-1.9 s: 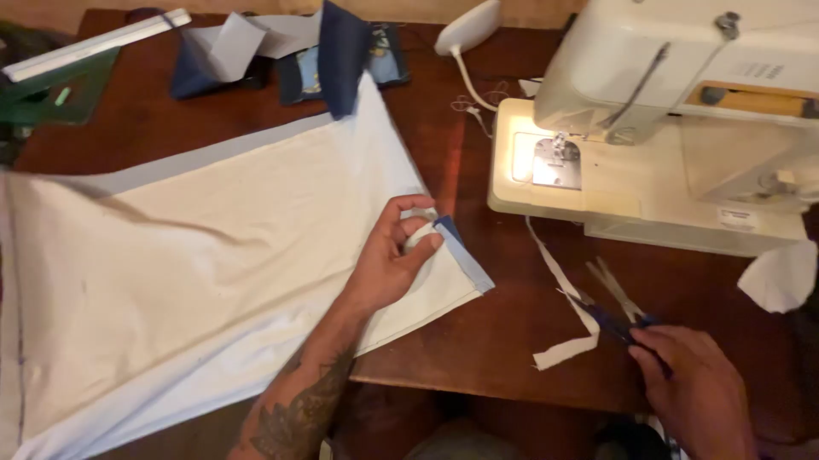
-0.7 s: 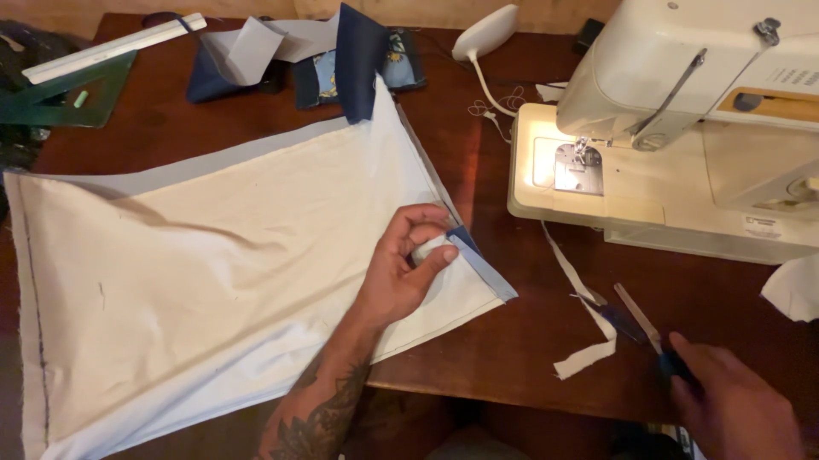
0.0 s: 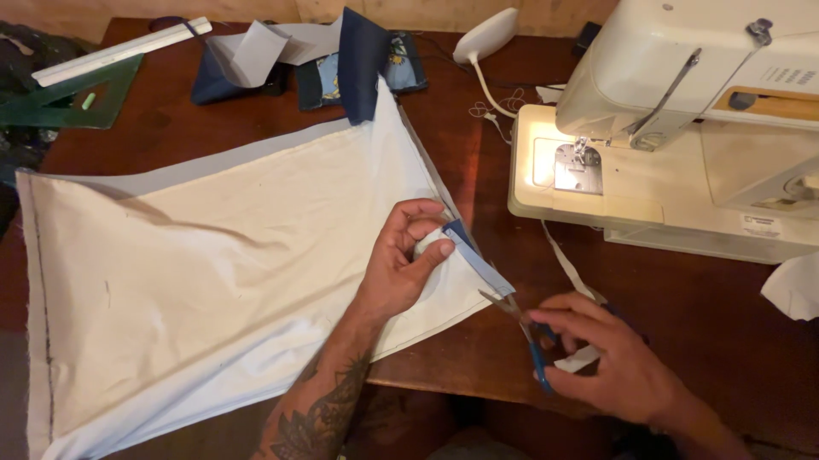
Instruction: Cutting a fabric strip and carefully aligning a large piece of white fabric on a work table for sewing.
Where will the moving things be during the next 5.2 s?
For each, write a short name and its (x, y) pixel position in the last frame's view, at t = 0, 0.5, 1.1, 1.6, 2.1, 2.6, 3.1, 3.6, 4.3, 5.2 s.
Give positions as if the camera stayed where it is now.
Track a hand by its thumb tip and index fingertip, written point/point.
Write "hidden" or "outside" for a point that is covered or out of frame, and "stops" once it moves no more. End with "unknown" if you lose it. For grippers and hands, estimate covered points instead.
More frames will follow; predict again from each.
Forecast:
blue-handled scissors: (526, 327) (519, 315) (514, 310) (515, 312) (513, 307) (504, 298) (494, 288) stops
short pale blue fabric strip: hidden hidden hidden hidden hidden (490, 266) (492, 256) (491, 246) hidden hidden
left hand: (451, 243)/(442, 212) (447, 241)/(439, 211) (450, 241)/(440, 211) (450, 242)/(439, 210) (451, 243)/(441, 211) (454, 246)/(442, 211) (460, 252)/(448, 214) (468, 256)/(450, 201) (468, 263)/(442, 188) (470, 260)/(448, 192)
right hand: (541, 372)/(528, 319) (542, 357)/(519, 309) (530, 352)/(511, 305) (531, 347)/(510, 303) (526, 340)/(507, 302) (518, 330)/(506, 296) (506, 324)/(496, 286) (503, 315)/(490, 278) (505, 312)/(488, 271) (506, 319)/(493, 279)

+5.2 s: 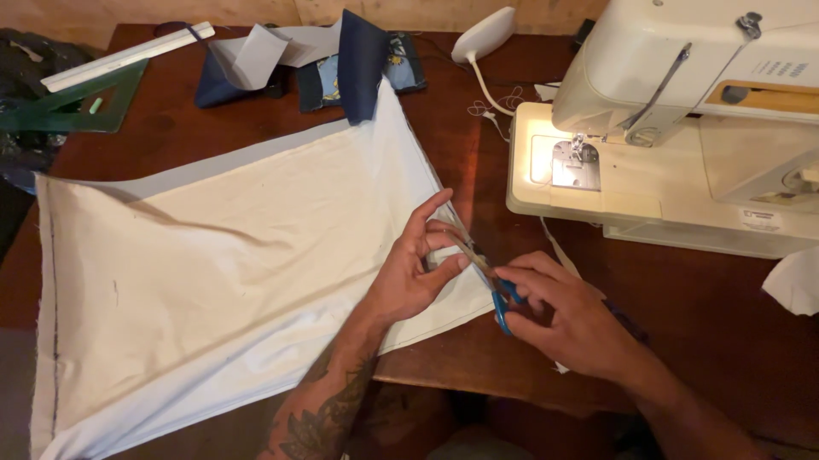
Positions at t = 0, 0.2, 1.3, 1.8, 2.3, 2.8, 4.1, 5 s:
large white fabric piece with blue lining: (239, 275) (240, 276) (241, 277) (251, 271) (258, 276) (253, 274) (249, 278) (243, 280)
blue-handled scissors: (491, 280) (494, 281) (537, 268) (587, 279) (605, 300) stops
short pale blue fabric strip: hidden hidden (499, 256) (499, 256) (499, 256) (503, 241) (583, 284) (583, 284)
left hand: (469, 259)/(448, 192) (471, 259)/(449, 193) (466, 261)/(463, 209) (421, 321)/(430, 325) (414, 341)/(426, 335) (420, 335)/(422, 344) (416, 338)/(421, 339) (413, 341)/(420, 340)
right hand: (506, 318)/(494, 278) (516, 313)/(497, 278) (554, 310)/(553, 261) (616, 317)/(588, 293) (477, 321)/(478, 313) (491, 268)/(497, 262) (462, 254)/(461, 253) (407, 225)/(410, 235)

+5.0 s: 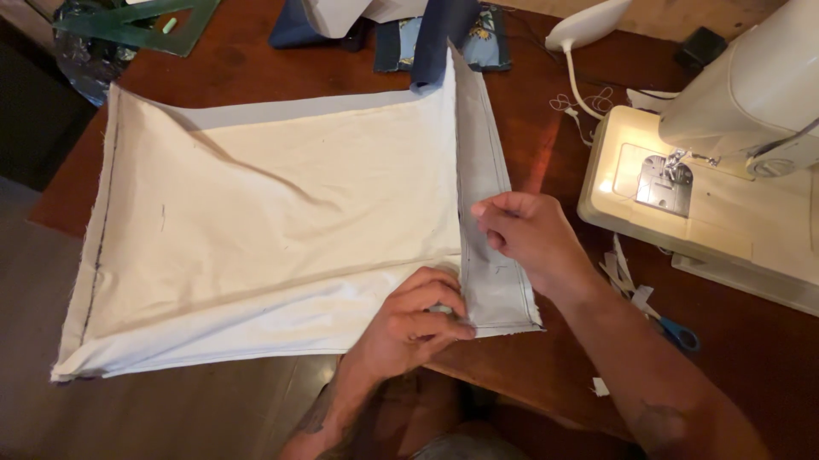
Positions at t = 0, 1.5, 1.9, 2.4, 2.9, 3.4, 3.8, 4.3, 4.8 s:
large white fabric piece with blue lining: (301, 233) (381, 221) (401, 286) (457, 300) (474, 270) (477, 366) (443, 337) (441, 330) (431, 323)
left hand: (468, 333)/(474, 333) (193, 402)/(141, 342) (263, 390)/(266, 402) (524, 445)/(513, 412) (607, 421)/(578, 402) outside outside outside outside

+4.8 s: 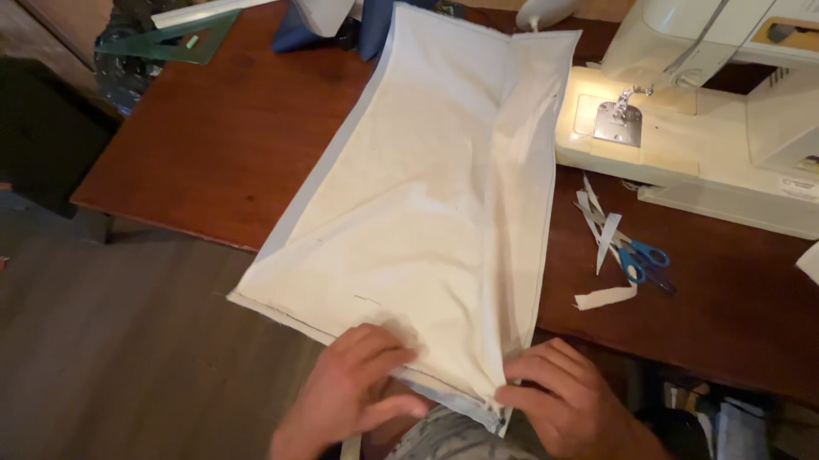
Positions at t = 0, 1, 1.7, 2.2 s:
large white fabric piece with blue lining: (416, 224) (391, 233) (386, 220) (377, 217)
left hand: (421, 398)/(413, 352) (255, 199)/(247, 202) (203, 262)/(163, 277) (185, 258)/(191, 259)
right hand: (516, 385)/(501, 392) (487, 304)/(480, 274) (534, 113)/(530, 91) (470, 90)/(513, 85)

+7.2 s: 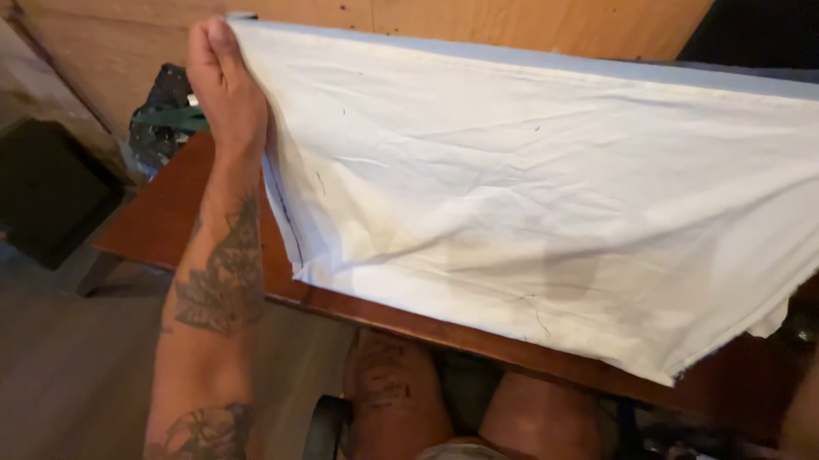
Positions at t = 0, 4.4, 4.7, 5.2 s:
large white fabric piece with blue lining: (512, 198) (274, 106) (326, 209) (352, 225)
left hand: (212, 30)/(231, 58) outside (107, 279)/(113, 271) (141, 294)/(149, 284)

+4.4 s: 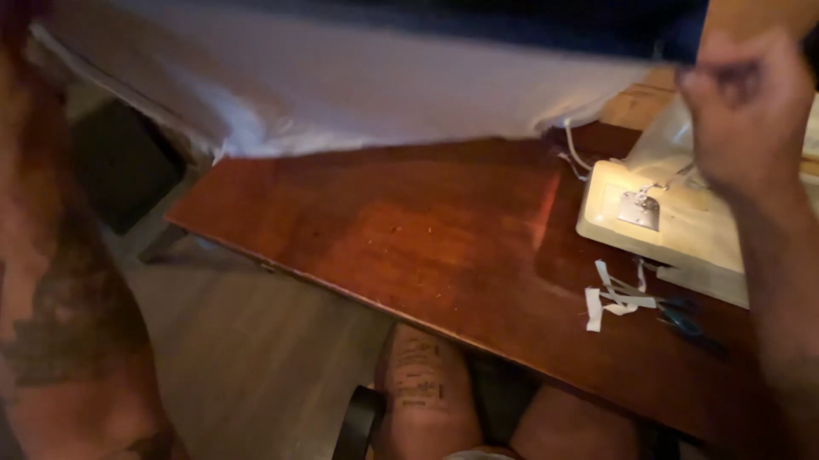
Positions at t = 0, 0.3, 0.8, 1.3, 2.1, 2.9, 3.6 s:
large white fabric piece with blue lining: (358, 83) (389, 192) (408, 211) (431, 218) stops
left hand: (22, 42)/(55, 54) (184, 239)/(190, 232) (209, 257)/(216, 248) (241, 270)/(240, 278) (306, 328)/(311, 303) (279, 296)/(283, 292) (281, 268)/(285, 267)
right hand: (688, 78)/(706, 64) (570, 290)/(564, 280) (549, 300)/(567, 305) (598, 296)/(611, 304) (551, 328)/(555, 305) (586, 303)/(578, 290) (482, 337)/(494, 298)

